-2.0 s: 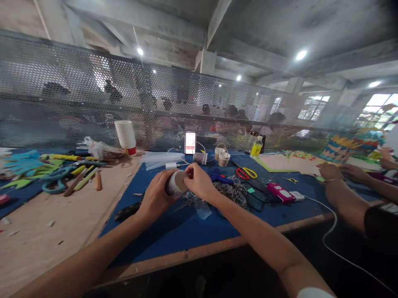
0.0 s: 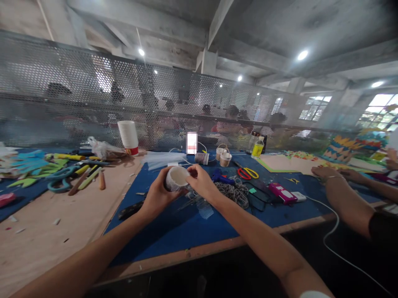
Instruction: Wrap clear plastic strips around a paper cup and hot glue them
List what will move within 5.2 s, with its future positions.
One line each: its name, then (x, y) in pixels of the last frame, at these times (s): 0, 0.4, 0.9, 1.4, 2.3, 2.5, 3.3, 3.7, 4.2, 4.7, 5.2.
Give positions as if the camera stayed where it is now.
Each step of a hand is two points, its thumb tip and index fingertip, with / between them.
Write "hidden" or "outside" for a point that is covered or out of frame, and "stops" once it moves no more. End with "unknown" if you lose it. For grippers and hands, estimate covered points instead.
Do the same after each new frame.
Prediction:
paper cup wrapped in clear plastic strips: (177, 179) (172, 175) (169, 173) (167, 172) (167, 172) (173, 176) (174, 178) (174, 177) (173, 177) (172, 174) (174, 180)
left hand: (185, 188)/(177, 169) (183, 182)/(172, 166) (181, 178)/(168, 165) (179, 177)/(166, 166) (179, 179)/(165, 165) (181, 183)/(170, 166) (183, 186)/(174, 169) (181, 184)/(173, 168) (182, 184)/(173, 169) (182, 181)/(175, 169) (180, 177)/(182, 172)
right hand: (186, 178)/(186, 172) (199, 165)/(197, 164) (196, 181)/(192, 182) (196, 166)/(191, 166) (184, 165)/(182, 165) (190, 164)/(186, 163) (192, 176)/(182, 176) (195, 173)/(181, 168) (193, 173)/(183, 173) (196, 169)/(190, 164) (194, 174)/(187, 172)

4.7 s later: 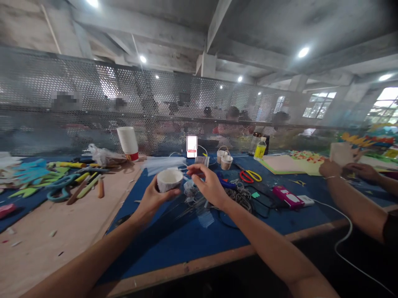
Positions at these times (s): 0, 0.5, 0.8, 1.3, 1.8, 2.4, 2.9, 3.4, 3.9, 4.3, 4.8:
paper cup wrapped in clear plastic strips: (169, 180) (172, 187) (176, 186) (176, 187) (182, 179) (184, 185) (181, 186) stops
blue hot glue gun: (226, 183) (226, 183) (226, 183) (226, 183) (226, 183) (218, 182) (212, 168) (206, 183) stops
left hand: (180, 188)/(173, 175) (177, 184)/(180, 178) (187, 188)/(183, 182) (184, 192)/(180, 181) (191, 183)/(185, 173) (191, 187)/(188, 178) (184, 184)/(185, 176) (180, 180)/(184, 177) (184, 183)/(184, 176) (187, 184)/(181, 174) (186, 184)/(180, 174)
right hand: (194, 176)/(187, 170) (192, 181)/(184, 179) (192, 186)/(188, 179) (194, 181)/(191, 176) (223, 170)/(221, 169) (223, 181)/(223, 176) (211, 173)/(211, 172) (203, 188)/(205, 188) (202, 186)/(208, 187) stops

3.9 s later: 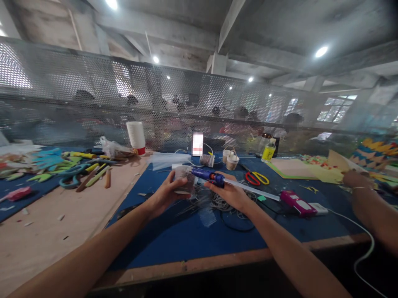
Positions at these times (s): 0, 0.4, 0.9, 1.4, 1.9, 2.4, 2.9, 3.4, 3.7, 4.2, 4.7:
blue hot glue gun: (209, 176) (208, 178) (208, 178) (209, 177) (209, 177) (211, 176) (213, 169) (210, 172) (211, 170) (210, 172) (209, 173)
right hand: (206, 183)/(212, 185) (206, 184)/(213, 184) (206, 184)/(214, 184) (207, 184)/(215, 184) (207, 184)/(215, 184) (208, 184)/(213, 183) (209, 176)/(212, 184) (206, 179)/(209, 188) (209, 176)/(212, 186) (207, 178)/(210, 187) (206, 179)/(209, 189)

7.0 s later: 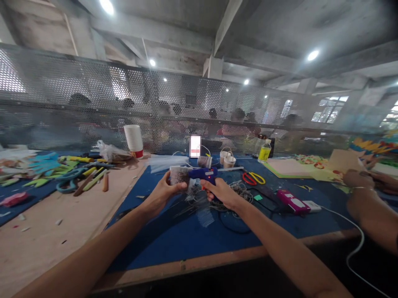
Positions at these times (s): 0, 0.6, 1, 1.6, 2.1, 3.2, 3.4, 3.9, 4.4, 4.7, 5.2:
blue hot glue gun: (204, 174) (204, 173) (204, 173) (210, 168) (209, 171) (206, 175) (204, 177) (201, 182) stops
left hand: (188, 184)/(185, 171) (185, 181)/(186, 174) (178, 176)/(184, 174) (181, 179)/(185, 173) (187, 181)/(182, 172) (186, 181)/(177, 172) (187, 181)/(176, 169) (189, 183)/(177, 167) stops
right hand: (202, 180)/(203, 190) (202, 179)/(204, 189) (206, 178)/(207, 188) (208, 174)/(207, 180) (203, 179)/(208, 186) (201, 182)/(201, 183) (199, 186)/(201, 186) (199, 189)/(202, 189) (199, 190)/(202, 187) (200, 188)/(204, 187) (200, 187)/(205, 187)

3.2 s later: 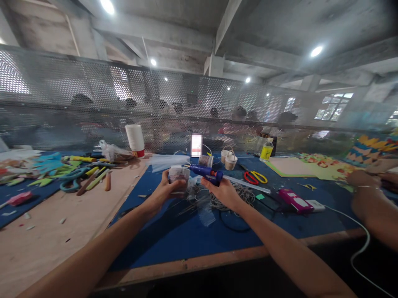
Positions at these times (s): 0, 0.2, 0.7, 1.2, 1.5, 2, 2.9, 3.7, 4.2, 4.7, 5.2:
blue hot glue gun: (207, 174) (205, 177) (202, 182) (202, 181) (202, 180) (203, 180) (203, 180) (209, 170) (207, 173) (208, 171) (205, 174)
right hand: (202, 181)/(202, 182) (201, 185)/(202, 185) (200, 189)/(203, 188) (201, 189)/(203, 186) (201, 187)/(205, 187) (201, 186)/(207, 187) (201, 187)/(208, 187) (203, 179)/(205, 185) (201, 180)/(201, 185) (204, 179)/(203, 187) (201, 182)/(200, 189)

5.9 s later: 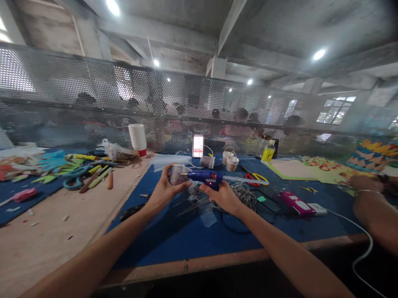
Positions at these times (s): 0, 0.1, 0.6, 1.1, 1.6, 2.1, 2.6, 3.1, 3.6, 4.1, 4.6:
blue hot glue gun: (206, 177) (205, 179) (202, 183) (203, 182) (205, 181) (204, 181) (205, 181) (213, 171) (211, 172) stops
right hand: (202, 186)/(203, 190) (201, 187)/(205, 188) (202, 190)/(206, 189) (202, 187)/(208, 187) (204, 186)/(209, 186) (204, 185)/(211, 188) (204, 185)/(211, 188) (206, 178)/(208, 182) (205, 178)/(205, 188) (207, 176)/(207, 185) (205, 179)/(206, 189)

